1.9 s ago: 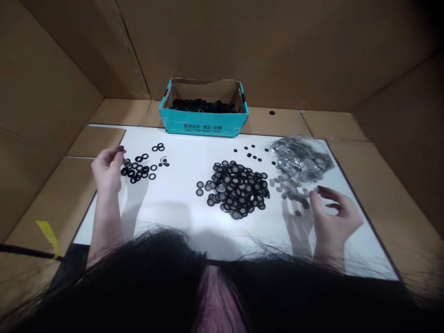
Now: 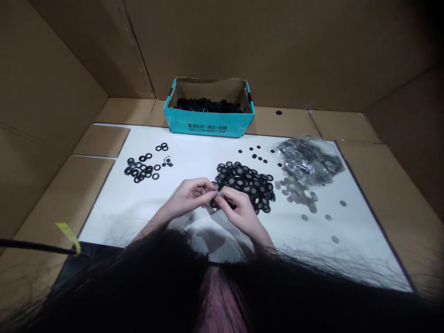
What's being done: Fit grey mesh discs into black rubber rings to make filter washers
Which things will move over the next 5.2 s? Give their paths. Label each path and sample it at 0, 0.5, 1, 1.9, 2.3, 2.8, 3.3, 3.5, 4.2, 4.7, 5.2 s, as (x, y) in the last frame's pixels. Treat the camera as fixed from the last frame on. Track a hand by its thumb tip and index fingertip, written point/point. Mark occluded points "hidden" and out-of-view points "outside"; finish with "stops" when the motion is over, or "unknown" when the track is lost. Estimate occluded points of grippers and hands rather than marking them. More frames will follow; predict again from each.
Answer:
left hand: (218, 195)/(215, 196) (219, 199)/(215, 199) (220, 192)/(216, 191) (219, 195)/(214, 197) (221, 193)/(214, 196) (220, 197)/(214, 200) (223, 199)/(217, 199) (226, 196)/(219, 200) (225, 201)/(217, 202) (224, 193)/(218, 195) (219, 204)/(216, 202)
right hand: (216, 197)/(221, 209) (216, 200)/(220, 211) (218, 198)/(219, 203) (223, 196)/(222, 201) (223, 196)/(225, 203) (224, 196)/(225, 203) (223, 195)/(227, 207) (226, 193)/(227, 205) (226, 193)/(225, 205) (228, 191)/(227, 203) (221, 196)/(225, 207)

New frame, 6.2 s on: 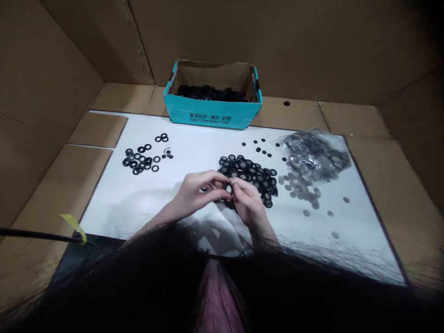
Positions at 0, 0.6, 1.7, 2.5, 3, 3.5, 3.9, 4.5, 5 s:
left hand: (231, 195)/(229, 187) (224, 190)/(222, 190) (230, 197)/(228, 186) (221, 198)/(226, 177) (146, 156)/(143, 147) (142, 162)/(141, 160) (140, 159)/(139, 157) (138, 156)/(136, 154) (155, 157)/(154, 155)
right hand: (233, 183)/(231, 198) (229, 186)/(227, 196) (233, 184)/(224, 186) (231, 188)/(229, 177) (252, 180)/(249, 167) (322, 212)/(330, 201) (311, 207)/(315, 208) (298, 184)/(299, 185) (302, 182)/(306, 184)

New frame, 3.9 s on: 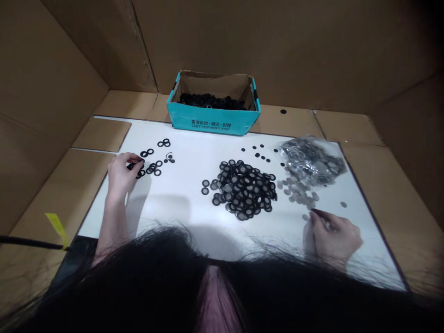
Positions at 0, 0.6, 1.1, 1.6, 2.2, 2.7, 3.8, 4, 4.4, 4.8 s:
black rubber ring: hidden hidden (159, 162) (197, 175) (218, 178) (218, 181) (220, 187) stops
grey mesh disc: hidden hidden (300, 186) (260, 181) (221, 184) (219, 181) (220, 186) stops
left hand: (142, 163)/(141, 161) (140, 160)/(139, 158) (157, 161)/(156, 159) (194, 174)/(190, 175) (216, 182)/(218, 179) (219, 184)/(216, 182) (219, 188)/(214, 191) (220, 189)/(214, 191) (219, 189)/(214, 189) (223, 191)/(216, 192)
right hand: (310, 212)/(314, 213) (296, 189)/(297, 190) (301, 187)/(305, 189) (269, 180)/(272, 179) (224, 183)/(226, 180) (222, 182)/(222, 192) (223, 188)/(225, 198) (224, 188)/(225, 198) (221, 188)/(224, 198) (224, 186)/(227, 201)

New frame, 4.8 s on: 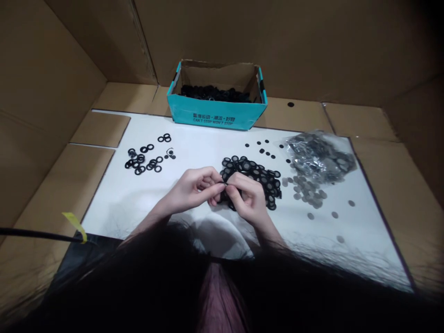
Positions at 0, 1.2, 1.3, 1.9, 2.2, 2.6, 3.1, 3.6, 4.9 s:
left hand: (226, 189)/(219, 190) (228, 191)/(219, 188) (224, 191)/(218, 187) (227, 191)/(220, 190) (227, 191)/(221, 193) (228, 196)/(220, 194) (235, 195)/(232, 181) (235, 197)/(233, 181) (237, 203)/(238, 185)
right hand: (227, 184)/(230, 199) (231, 181)/(230, 195) (224, 184)/(227, 196) (229, 183)/(230, 196) (228, 183)/(231, 195) (230, 183)/(232, 196) (236, 175)/(235, 192) (235, 182)/(227, 188) (232, 182)/(223, 188)

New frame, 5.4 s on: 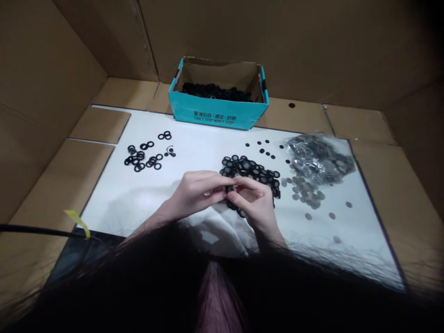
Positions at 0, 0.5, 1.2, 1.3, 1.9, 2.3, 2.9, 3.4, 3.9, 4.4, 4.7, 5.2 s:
black rubber ring: hidden hidden hidden hidden hidden hidden hidden hidden (146, 146) (189, 157) (209, 167) (214, 172)
left hand: (229, 193)/(236, 185) (228, 191)/(230, 189) (229, 187)/(228, 195) (228, 186)/(229, 196) (219, 186)/(221, 189) (145, 153)/(142, 151) (147, 156)/(146, 150) (142, 149)/(141, 146) (154, 150)/(149, 147) (192, 157)/(192, 155) (210, 166)/(209, 167) (210, 170)/(218, 178)
right hand: (224, 192)/(225, 185) (226, 194)/(225, 181) (220, 196)/(219, 186) (220, 197)/(219, 187) (221, 193)/(216, 184) (252, 185)/(251, 170) (288, 190)/(279, 187) (301, 198)/(298, 194) (287, 175)/(286, 173) (293, 172)/(294, 174) (305, 169)/(303, 174) (263, 191)/(250, 186)

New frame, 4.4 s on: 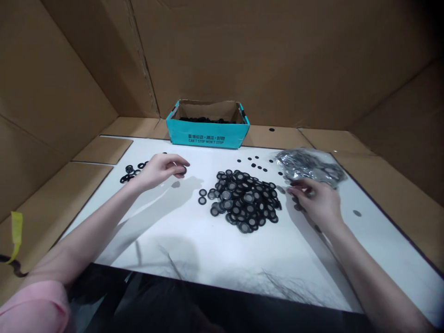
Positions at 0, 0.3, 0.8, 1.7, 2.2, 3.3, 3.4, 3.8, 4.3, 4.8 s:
black rubber ring: (184, 170) (203, 177) (208, 182) (232, 196) (219, 175) (217, 182) (217, 182) (222, 184) stops
grey mesh disc: hidden hidden hidden (235, 195) (253, 186) (219, 182) (219, 181) (222, 182) stops
left hand: (186, 168)/(187, 169) (203, 175)/(203, 179) (203, 180)/(213, 188) (232, 200)/(226, 201) (215, 178)/(223, 176) (220, 189)/(217, 184) (220, 189)/(218, 185) (223, 189)/(219, 190) (227, 189)/(219, 193) (225, 189)/(221, 187)
right hand: (289, 184)/(290, 187) (298, 178)/(298, 184) (260, 201)/(247, 198) (242, 199)/(234, 199) (258, 193)/(253, 190) (222, 177)/(226, 182) (222, 177)/(226, 180) (223, 182)/(228, 196) (226, 182)/(228, 197) (228, 183)/(229, 195)

